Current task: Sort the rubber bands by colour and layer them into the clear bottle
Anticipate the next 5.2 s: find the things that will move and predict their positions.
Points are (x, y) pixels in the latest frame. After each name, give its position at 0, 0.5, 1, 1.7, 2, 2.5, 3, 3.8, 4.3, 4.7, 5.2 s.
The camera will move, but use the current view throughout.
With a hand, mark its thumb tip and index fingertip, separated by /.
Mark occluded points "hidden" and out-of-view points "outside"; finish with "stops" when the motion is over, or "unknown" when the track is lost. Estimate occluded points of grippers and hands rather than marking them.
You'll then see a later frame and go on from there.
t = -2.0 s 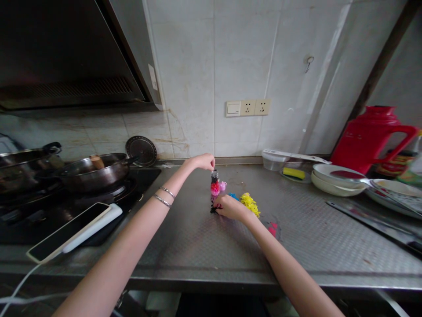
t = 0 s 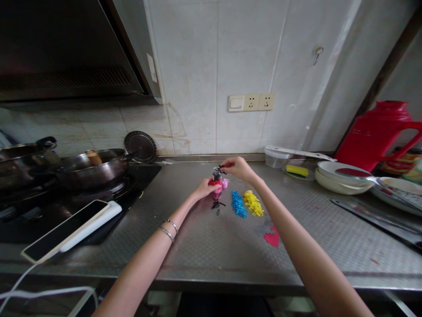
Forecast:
clear bottle: (217, 180) (217, 181) (217, 181) (217, 182) (217, 182) (217, 182) (217, 180) (217, 179) (217, 179) (207, 174) (206, 175)
left hand: (220, 186)/(220, 182) (220, 187)/(221, 182) (220, 187)/(221, 182) (221, 187)/(221, 183) (221, 187)/(220, 183) (221, 187)/(221, 183) (221, 187)/(221, 183) (221, 187)/(221, 183) (221, 186)/(220, 181) (211, 179)/(211, 176) (210, 181)/(209, 178)
right hand: (222, 170)/(220, 169) (220, 168)/(216, 167) (218, 168)/(216, 169) (216, 168)/(219, 171) (212, 171)/(213, 171) (210, 161)/(216, 171) (227, 167)/(226, 170) (236, 189)/(231, 188) (231, 185)/(227, 184) (222, 194)/(217, 192) (233, 199)/(225, 195)

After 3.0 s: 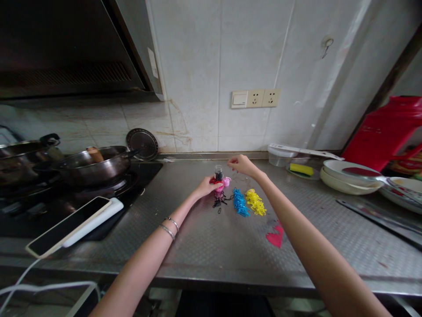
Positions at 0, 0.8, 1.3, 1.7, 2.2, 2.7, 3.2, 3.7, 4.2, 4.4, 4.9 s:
clear bottle: (219, 178) (219, 177) (218, 177) (208, 172) (207, 173) (210, 176) stops
bunch of black rubber bands: (220, 200) (220, 200) (220, 200) (220, 200) (220, 200) (220, 200) (220, 197) (219, 200) (218, 200) (217, 194) (215, 163)
left hand: (223, 185)/(223, 181) (223, 185)/(223, 181) (222, 184)/(222, 179) (213, 177)/(212, 174) (212, 179)/(211, 176) (215, 181)/(214, 178) (216, 182)/(215, 178) stops
right hand: (229, 165)/(228, 168) (237, 188)/(233, 186) (233, 183)/(229, 182) (224, 192)/(218, 190) (235, 197)/(227, 193) (232, 194)/(226, 194) (219, 201)/(217, 194) (220, 202)/(217, 200) (223, 200)/(218, 200) (223, 195)/(218, 195) (221, 164)/(218, 163)

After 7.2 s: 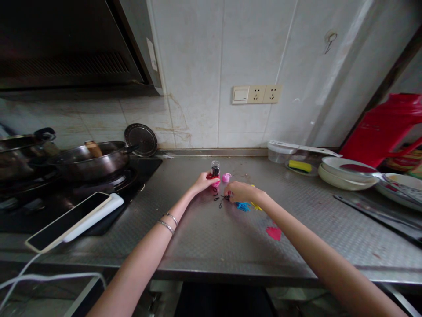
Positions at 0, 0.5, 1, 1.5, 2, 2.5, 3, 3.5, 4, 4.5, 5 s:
small bunch of black rubber bands: (228, 197) (223, 177) (218, 157) (216, 164) hidden hidden hidden hidden hidden hidden hidden

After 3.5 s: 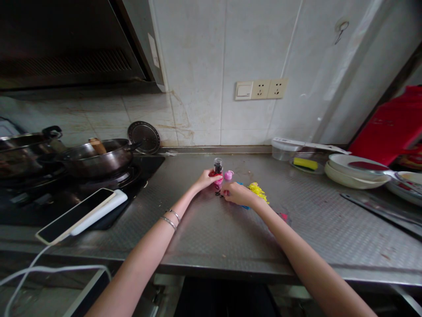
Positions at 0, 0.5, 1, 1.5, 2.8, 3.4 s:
small bunch of black rubber bands: (220, 195) (219, 194) (219, 194) (218, 194) (217, 194) (223, 186)

